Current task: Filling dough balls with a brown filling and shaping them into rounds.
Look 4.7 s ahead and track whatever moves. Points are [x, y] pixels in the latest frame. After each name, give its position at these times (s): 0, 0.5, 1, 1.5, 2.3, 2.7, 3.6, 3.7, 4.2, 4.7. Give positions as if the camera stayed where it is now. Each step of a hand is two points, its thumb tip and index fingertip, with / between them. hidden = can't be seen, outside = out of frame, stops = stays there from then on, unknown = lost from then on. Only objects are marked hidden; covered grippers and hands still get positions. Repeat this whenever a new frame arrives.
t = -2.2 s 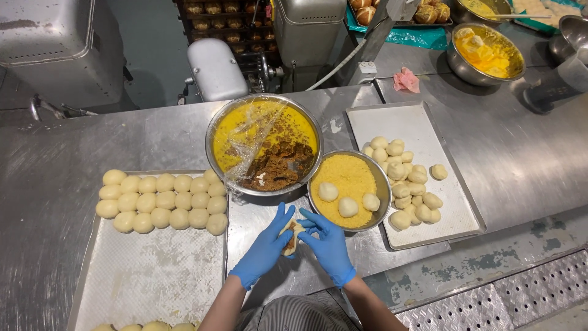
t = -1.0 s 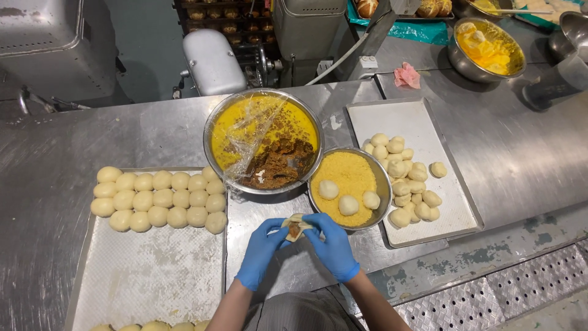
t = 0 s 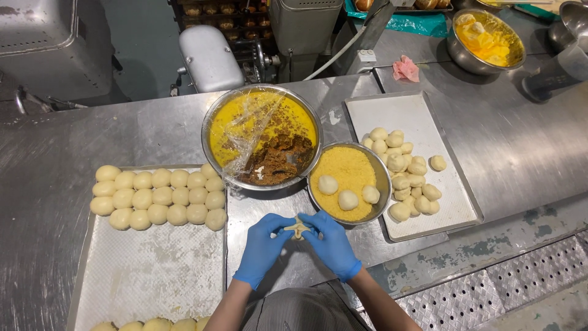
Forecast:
filled dough ball: [298, 229] [300, 229] [300, 231] [293, 241] [292, 233] [287, 241] [288, 230] [288, 231] [277, 219] [273, 216]
left hand: [291, 233]/[294, 221] [297, 236]/[298, 214] [298, 234]/[299, 214] [287, 219]/[303, 213] [276, 217]/[293, 218] [277, 214]/[294, 225] [277, 210]/[292, 208] [279, 212]/[294, 210] [261, 208]/[269, 197] [249, 208]/[269, 195]
right hand: [304, 233]/[301, 211] [305, 234]/[308, 228] [299, 237]/[302, 228] [296, 238]/[294, 228] [298, 237]/[289, 226] [295, 243]/[285, 227] [291, 228]/[290, 220] [293, 226]/[291, 216] [286, 238]/[284, 207] [289, 254]/[283, 221]

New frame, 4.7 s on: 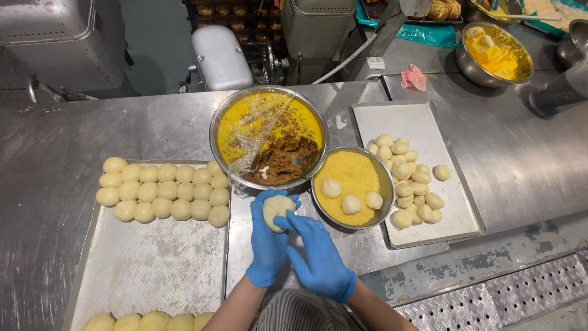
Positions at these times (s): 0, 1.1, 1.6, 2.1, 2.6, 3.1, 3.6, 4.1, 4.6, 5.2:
filled dough ball: [277, 211] [312, 213] [343, 221] [373, 204] [367, 201] [363, 201] [359, 204] [357, 203] [362, 206] [362, 206]
left hand: [254, 203]/[274, 190] [304, 201]/[311, 191] [344, 202]/[344, 192] [346, 204]/[355, 191] [345, 188]/[355, 174] [334, 184]/[343, 169] [274, 227]/[275, 213] [254, 244]/[254, 231] [192, 223]/[191, 224] [216, 211]/[211, 214]
right hand: [292, 250]/[287, 216] [315, 245]/[311, 226] [356, 211]/[338, 204] [389, 197]/[380, 191] [366, 204]/[373, 187] [346, 206]/[351, 185] [333, 213]/[343, 190] [329, 213]/[340, 185] [285, 231]/[285, 204] [276, 248]/[274, 221]

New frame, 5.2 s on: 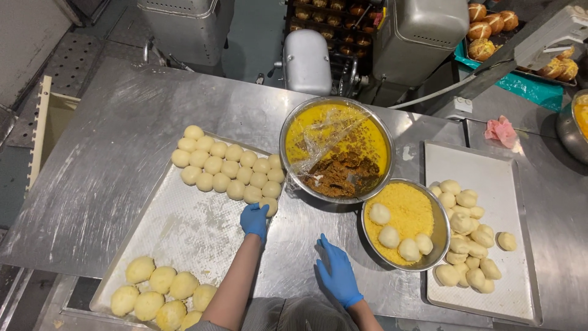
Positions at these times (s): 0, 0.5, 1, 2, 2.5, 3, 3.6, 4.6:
plain dough piece: [268, 207] [299, 222] [332, 249] [344, 273] [349, 268] [365, 263] [380, 270] [346, 255]
left hand: [268, 204]/[262, 205] [296, 227]/[291, 222] [333, 240]/[333, 241] [344, 232]/[336, 247] [349, 233]/[341, 249] [370, 244]/[357, 254] [387, 256]/[378, 259] [345, 246]/[342, 244]
right hand: [319, 262]/[324, 236] [318, 252]/[316, 241] [337, 252]/[333, 247] [352, 259]/[348, 265] [365, 257]/[353, 258] [390, 252]/[368, 248] [394, 264]/[381, 266] [363, 248]/[351, 253]

